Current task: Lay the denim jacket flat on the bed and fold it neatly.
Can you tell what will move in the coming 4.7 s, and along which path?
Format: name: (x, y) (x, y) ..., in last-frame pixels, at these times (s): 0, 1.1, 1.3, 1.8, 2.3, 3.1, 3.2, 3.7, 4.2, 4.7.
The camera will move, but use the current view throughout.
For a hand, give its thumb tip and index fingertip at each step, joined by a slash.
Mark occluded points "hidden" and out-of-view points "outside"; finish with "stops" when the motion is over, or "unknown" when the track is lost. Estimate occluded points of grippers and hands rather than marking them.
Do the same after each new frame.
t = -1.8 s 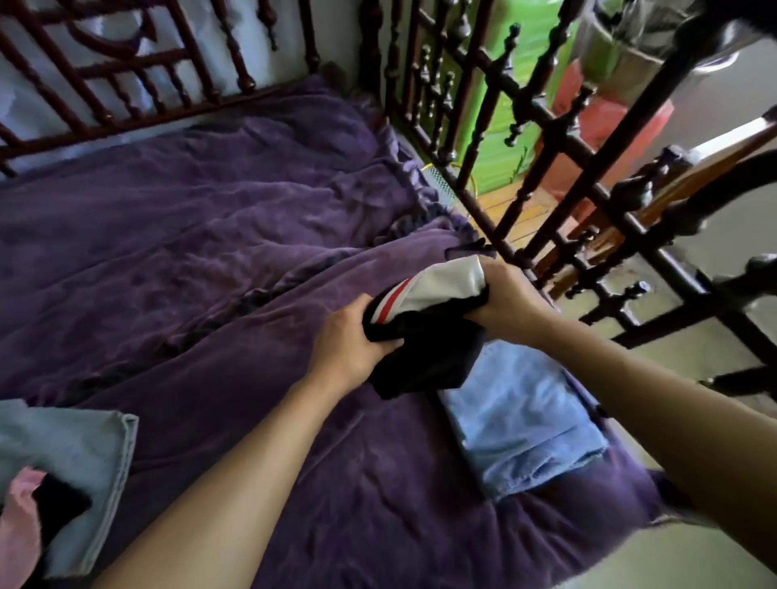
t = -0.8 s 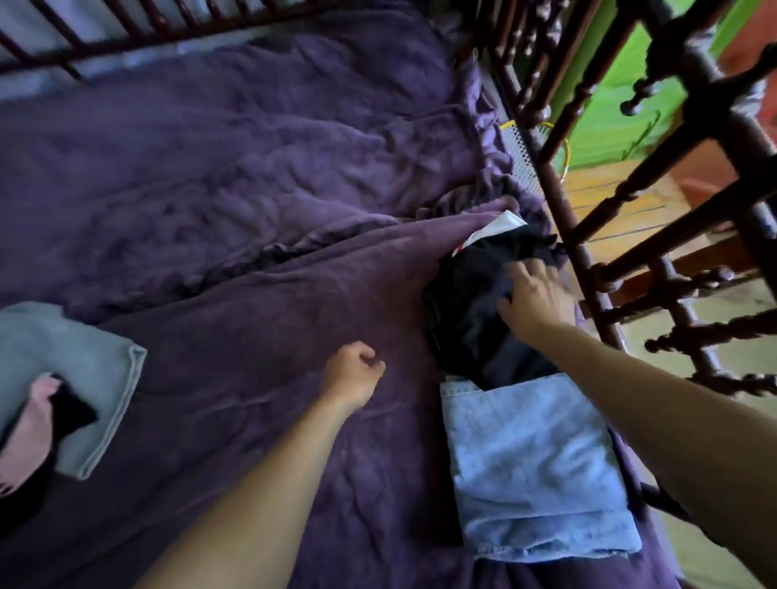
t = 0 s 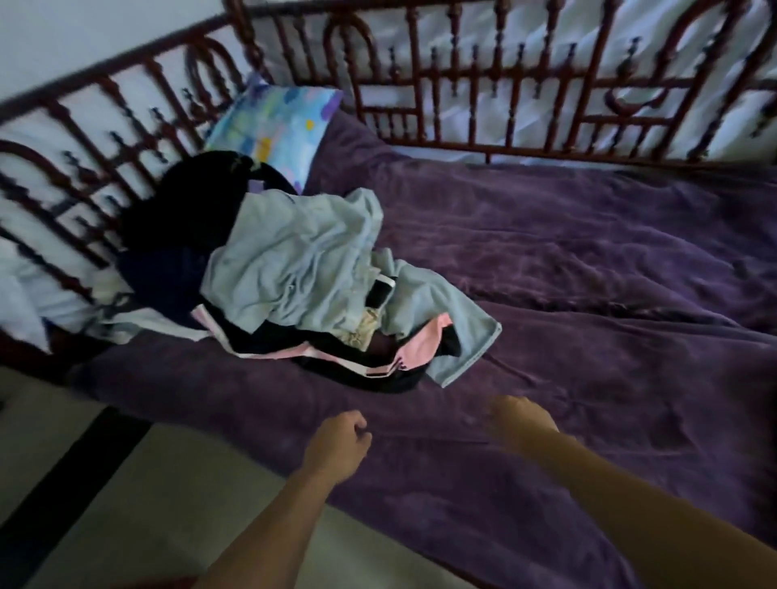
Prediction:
light blue denim jacket: (297, 261) (272, 234) (257, 225) (226, 224) (161, 189) (106, 236) (116, 249) (118, 285) (165, 247) (222, 231)
left hand: (370, 430)/(365, 423) (225, 342)/(227, 341) (200, 310)/(208, 304) (236, 269)/(249, 264) (218, 196)/(218, 189) (139, 98)/(142, 92) (145, 131)/(145, 126) (148, 133)/(143, 126) (225, 98)/(232, 117) (442, 141)/(442, 140)
right hand: (481, 421)/(485, 416) (295, 305)/(294, 305) (322, 304)/(328, 302) (235, 310)/(258, 299) (288, 225)/(273, 225) (242, 233)/(237, 238) (272, 227)/(242, 224) (257, 215)/(243, 147) (310, 205)/(316, 153) (427, 323)/(450, 252)

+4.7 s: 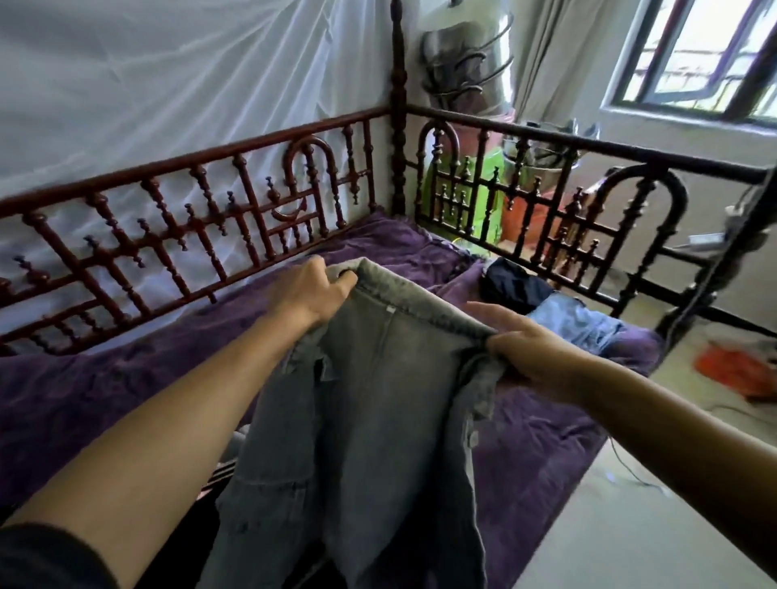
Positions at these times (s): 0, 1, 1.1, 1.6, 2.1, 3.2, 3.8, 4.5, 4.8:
light blue denim jacket: (370, 431) (470, 420) (466, 411) (471, 435) (472, 440) (456, 396) (456, 400) (459, 391) (459, 392)
left hand: (354, 269)/(326, 274) (421, 393)/(416, 390) (419, 421)/(416, 421) (419, 461)/(417, 461) (375, 432)/(362, 444) (350, 399)/(347, 395) (386, 411)/(375, 422) (361, 415)/(357, 411) (370, 413)/(363, 415)
right hand: (489, 354)/(457, 312) (523, 347)/(515, 339) (497, 356)/(485, 352) (500, 364)/(503, 369) (480, 379)/(480, 374) (420, 350)/(425, 348) (473, 357)/(460, 345) (485, 318)/(483, 318) (475, 354)/(478, 355)

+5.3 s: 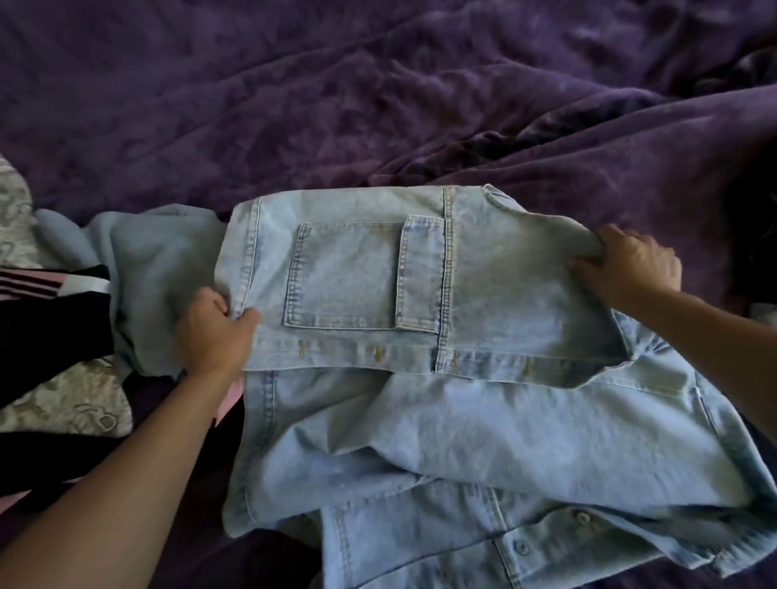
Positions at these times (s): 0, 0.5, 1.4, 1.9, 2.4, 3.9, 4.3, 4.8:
light blue denim jacket: (461, 383) (477, 409) (439, 561) (430, 476) (449, 409) (443, 367) (436, 326) (436, 334)
left hand: (254, 310)/(230, 311) (267, 465)/(235, 465) outside (217, 527)/(196, 528) (393, 539)/(369, 510) (186, 381)/(189, 369) (337, 292)/(334, 267) (434, 348)/(431, 305)
right hand: (575, 263)/(600, 242) (493, 522)/(498, 500) outside (631, 505)/(687, 534) (568, 541)/(562, 503) (651, 335)/(674, 352) (582, 257)/(583, 229) (711, 295)/(751, 270)

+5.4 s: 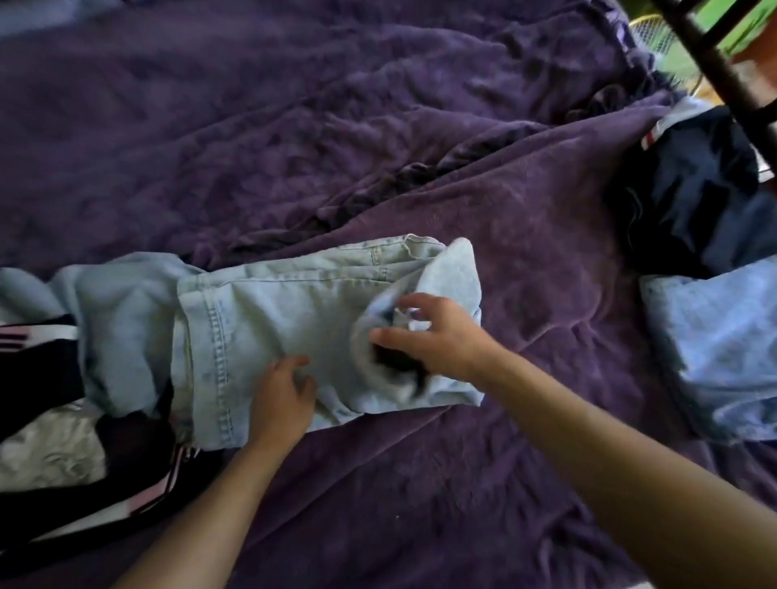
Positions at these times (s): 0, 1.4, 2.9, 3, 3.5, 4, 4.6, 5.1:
light blue denim jacket: (334, 340) (233, 361) (232, 374) (224, 383) (528, 392) outside outside outside
left hand: (307, 380)/(307, 362) (253, 443)/(276, 414) (229, 346)/(230, 257) (234, 355)/(237, 314) (476, 351)/(461, 308) outside (754, 346)/(728, 295) outside/(725, 353)
right hand: (372, 335)/(389, 305) (268, 337)/(284, 330) (264, 339)/(277, 260) (285, 368)/(293, 286) (597, 382)/(646, 381) outside outside (776, 321)/(765, 286)

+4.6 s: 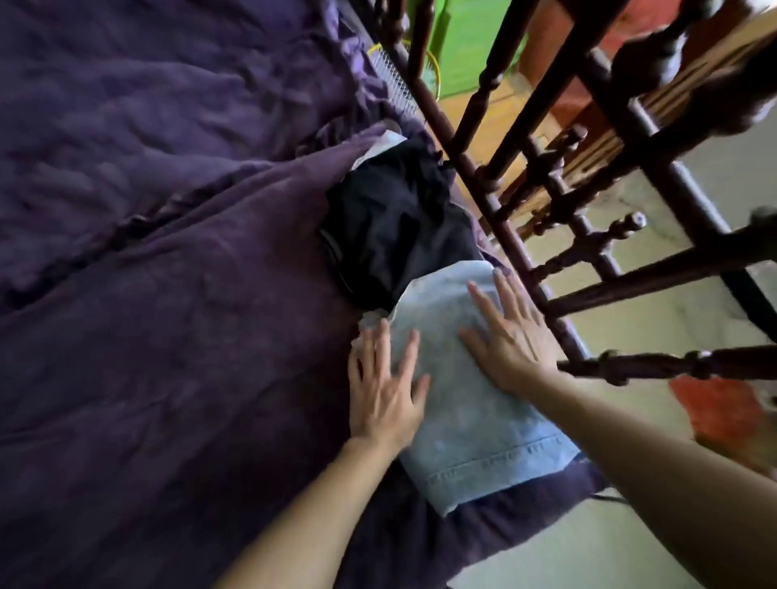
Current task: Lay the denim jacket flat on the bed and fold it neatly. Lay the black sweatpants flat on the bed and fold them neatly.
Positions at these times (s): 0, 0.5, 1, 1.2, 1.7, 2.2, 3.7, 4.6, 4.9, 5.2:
left hand: (429, 379)/(409, 331) (458, 446)/(426, 383) outside outside outside unknown
right hand: (463, 327)/(475, 282) (461, 348)/(468, 309) (433, 474)/(427, 447) outside/(286, 548) outside outside unknown

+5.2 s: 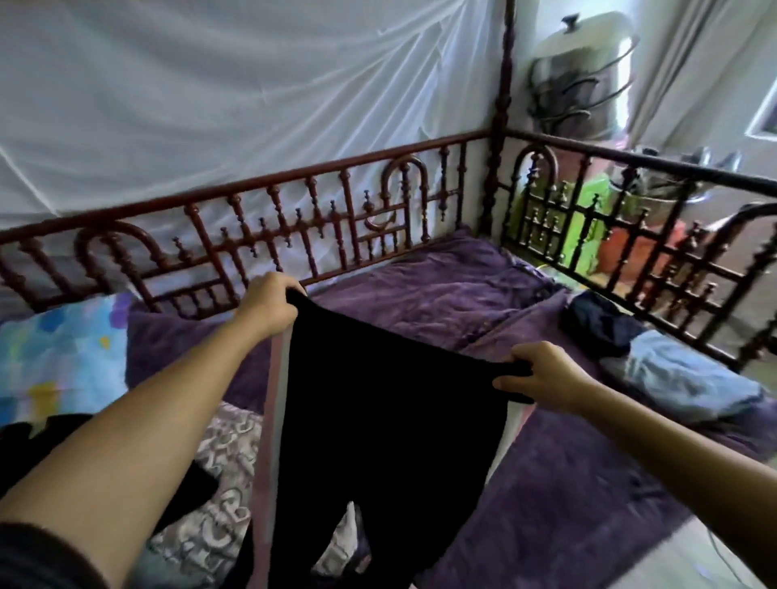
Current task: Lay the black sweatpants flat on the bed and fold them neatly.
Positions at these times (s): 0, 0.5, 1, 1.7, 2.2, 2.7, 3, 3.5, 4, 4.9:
black sweatpants with pink stripes: (382, 437) (541, 431) (570, 450) (546, 460) (525, 462) (478, 473) (474, 465) (468, 465) (456, 455) (504, 457)
left hand: (285, 307)/(305, 301) (511, 309)/(523, 306) (553, 362)/(549, 363) (431, 437)/(431, 440) (405, 465)/(388, 452) (340, 499)/(339, 484) (281, 468)/(275, 472) (302, 458)/(305, 465) (384, 541)/(366, 534) (493, 581)/(485, 558)
right hand: (494, 385)/(520, 382) (642, 395)/(655, 393) (660, 434)/(665, 430) (527, 372)/(526, 373) (513, 393)/(504, 373) (403, 434)/(404, 436) (385, 420)/(379, 421) (389, 411)/(393, 413) (429, 479)/(426, 473) (578, 504)/(564, 482)

